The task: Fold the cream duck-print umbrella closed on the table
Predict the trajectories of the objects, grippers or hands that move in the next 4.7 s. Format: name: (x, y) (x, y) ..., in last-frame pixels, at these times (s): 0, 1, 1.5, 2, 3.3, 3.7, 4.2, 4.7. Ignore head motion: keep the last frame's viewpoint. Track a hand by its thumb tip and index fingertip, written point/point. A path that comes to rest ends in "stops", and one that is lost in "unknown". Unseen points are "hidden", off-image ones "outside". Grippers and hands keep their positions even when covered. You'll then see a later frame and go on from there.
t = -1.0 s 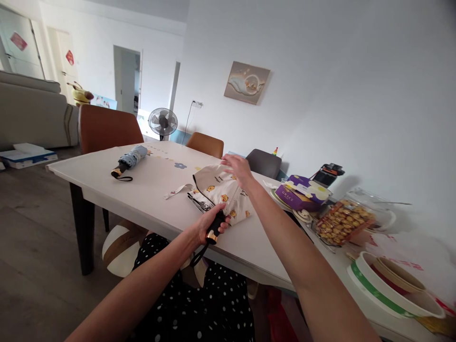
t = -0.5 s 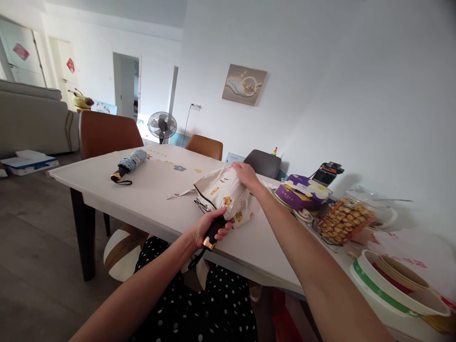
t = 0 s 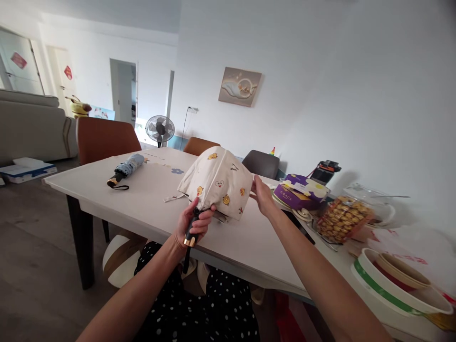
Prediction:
left hand: (199, 198)/(212, 204) (203, 201)/(214, 208) (206, 201)/(216, 212) (203, 202)/(211, 207) (205, 203)/(216, 214) stops
right hand: (255, 175)/(248, 183) (261, 176)/(261, 182) (260, 182)/(261, 185) (247, 194)/(245, 196) (244, 198)/(242, 195) (244, 195)/(238, 192) (245, 194)/(237, 189) (246, 193)/(239, 188)

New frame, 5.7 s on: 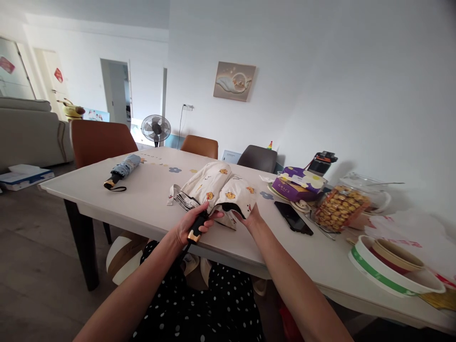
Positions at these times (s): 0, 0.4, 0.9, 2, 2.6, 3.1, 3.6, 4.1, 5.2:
cream duck-print umbrella: (214, 192) (209, 197) (205, 188) (204, 176) (212, 174) (213, 175) (212, 174) (227, 169) (231, 172)
left hand: (208, 203)/(216, 209) (204, 202)/(212, 208) (202, 200)/(210, 207) (219, 197)/(216, 209) (220, 203)/(216, 211) (220, 207)/(218, 216) (223, 206)/(221, 213) (218, 201)/(216, 199) (231, 184)/(241, 176)
right hand: (241, 188)/(236, 183) (217, 169)/(212, 170) (232, 171)/(230, 170) unknown

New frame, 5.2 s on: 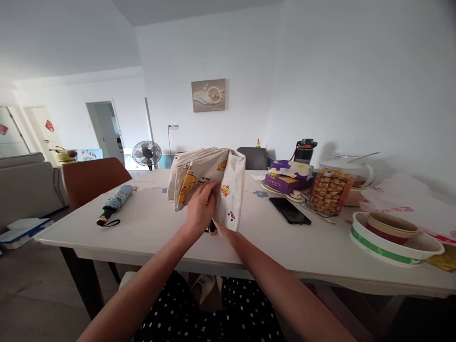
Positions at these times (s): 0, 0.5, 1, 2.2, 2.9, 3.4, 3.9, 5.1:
cream duck-print umbrella: (209, 182) (208, 184) (210, 187) (215, 187) (207, 193) (208, 190) (202, 191) (198, 192)
left hand: (211, 194)/(220, 184) (211, 178)/(194, 161) (206, 174)/(199, 177) unknown

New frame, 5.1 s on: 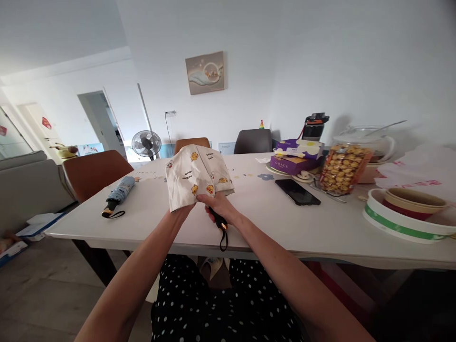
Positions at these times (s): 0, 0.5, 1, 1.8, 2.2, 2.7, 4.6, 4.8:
right hand: (199, 195)/(205, 204) (199, 197)/(198, 201) (200, 198)/(211, 204) (214, 180)/(211, 195) (204, 194)/(210, 199) (199, 203)/(205, 206) (198, 211)/(205, 211) (198, 206)/(205, 209)

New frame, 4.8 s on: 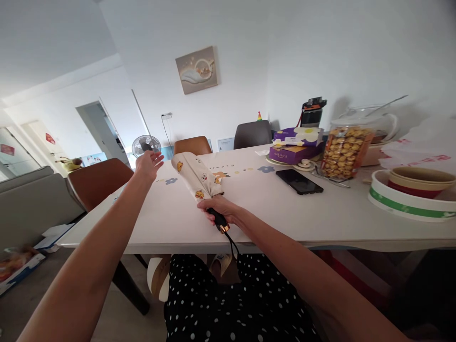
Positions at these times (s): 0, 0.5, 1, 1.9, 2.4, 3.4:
cream duck-print umbrella: (199, 181) (208, 177) (215, 176) (207, 182) stops
left hand: (154, 153)/(155, 152) (230, 191)/(232, 179) (220, 171)/(226, 171) (183, 193)/(181, 186) (181, 191)/(172, 180) (173, 190)/(171, 185)
right hand: (197, 206)/(204, 208) (203, 204)/(207, 205) (203, 199)/(209, 204) (208, 182)/(210, 197) (210, 184)/(211, 196) (211, 183)/(213, 192)

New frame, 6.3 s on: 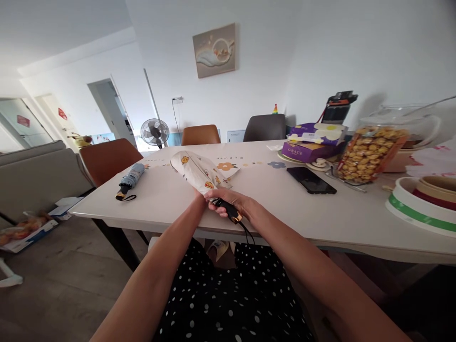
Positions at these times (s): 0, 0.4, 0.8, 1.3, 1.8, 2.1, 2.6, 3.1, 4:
cream duck-print umbrella: (200, 175) (204, 170) (204, 173) (201, 171) (209, 175) (209, 173) (205, 167) (204, 173) (226, 169)
right hand: (205, 196)/(207, 200) (211, 184)/(214, 190) (209, 186)/(213, 191) (210, 185)/(214, 192) (203, 193)/(207, 196) (201, 191)/(202, 194) (202, 182)/(198, 194) (192, 193)/(197, 194) unknown

